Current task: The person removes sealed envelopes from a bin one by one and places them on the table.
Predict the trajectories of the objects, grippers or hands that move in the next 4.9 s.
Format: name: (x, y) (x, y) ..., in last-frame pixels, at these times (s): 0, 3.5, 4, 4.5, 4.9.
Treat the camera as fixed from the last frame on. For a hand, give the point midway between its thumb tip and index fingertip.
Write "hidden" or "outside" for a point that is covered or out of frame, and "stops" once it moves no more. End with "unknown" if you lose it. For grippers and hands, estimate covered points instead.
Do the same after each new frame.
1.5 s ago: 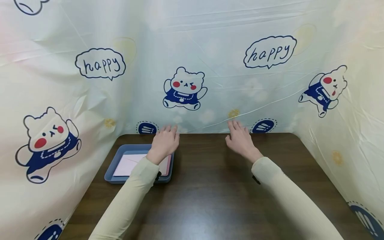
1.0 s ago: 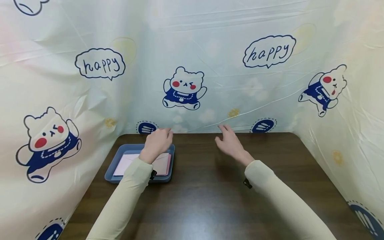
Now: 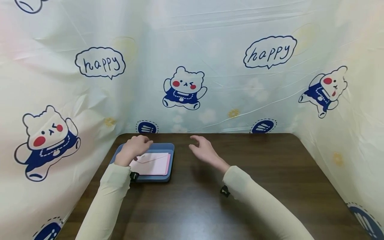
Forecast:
left hand: (145, 143) (120, 151) (120, 151) unknown
right hand: (184, 141) (156, 161) stops

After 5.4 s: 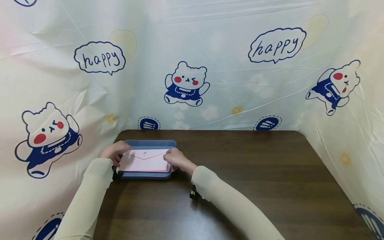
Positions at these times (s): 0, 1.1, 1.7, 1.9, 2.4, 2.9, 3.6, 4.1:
pale pink envelope: (144, 160) (143, 159) (144, 157) (144, 156) (145, 155) (145, 154) (146, 152) (147, 150)
right hand: (159, 158) (161, 154) (163, 150) (163, 149) stops

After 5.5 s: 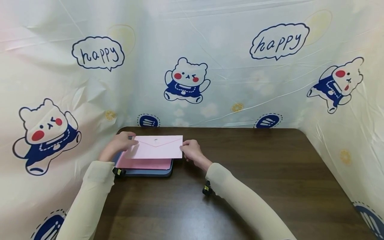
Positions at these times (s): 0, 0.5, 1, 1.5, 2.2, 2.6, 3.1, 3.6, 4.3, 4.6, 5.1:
pale pink envelope: (156, 147) (159, 145) (164, 145) (168, 144) (176, 143) (181, 141) (188, 140) (193, 139) (198, 139) (201, 140) (202, 141)
left hand: (130, 139) (135, 138) (140, 139) (151, 147) (167, 170) stops
right hand: (175, 147) (178, 145) (181, 145) (186, 144) (193, 143) (199, 142) (205, 141) (210, 140) (215, 140) (217, 141) (218, 142)

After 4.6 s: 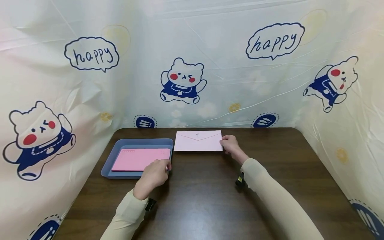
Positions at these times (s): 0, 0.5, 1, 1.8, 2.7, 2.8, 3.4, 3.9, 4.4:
right hand: (215, 141) (216, 142) (217, 144) (218, 146) (219, 148) (219, 147) (213, 147) (202, 158) (204, 158)

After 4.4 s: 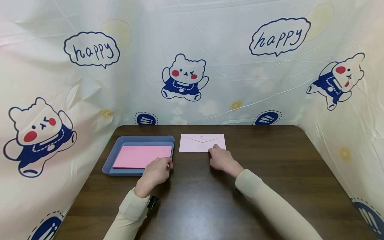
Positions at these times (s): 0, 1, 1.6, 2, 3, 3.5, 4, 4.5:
pale pink envelope: (203, 143) (203, 139) (204, 137) stops
right hand: (206, 156) (205, 154) (205, 151) (205, 150) (205, 148) (205, 147) (202, 145) (197, 144)

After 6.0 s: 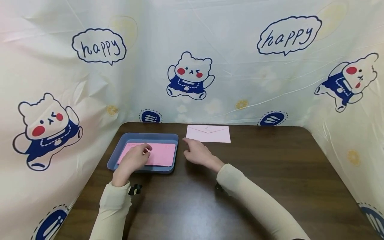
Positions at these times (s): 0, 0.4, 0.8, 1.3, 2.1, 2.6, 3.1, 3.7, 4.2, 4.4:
left hand: (145, 152) (128, 148) (123, 147) unknown
right hand: (178, 145) (172, 143) (164, 148) (160, 150) (161, 149) (162, 143) (164, 148) (161, 155) (162, 154) (163, 153)

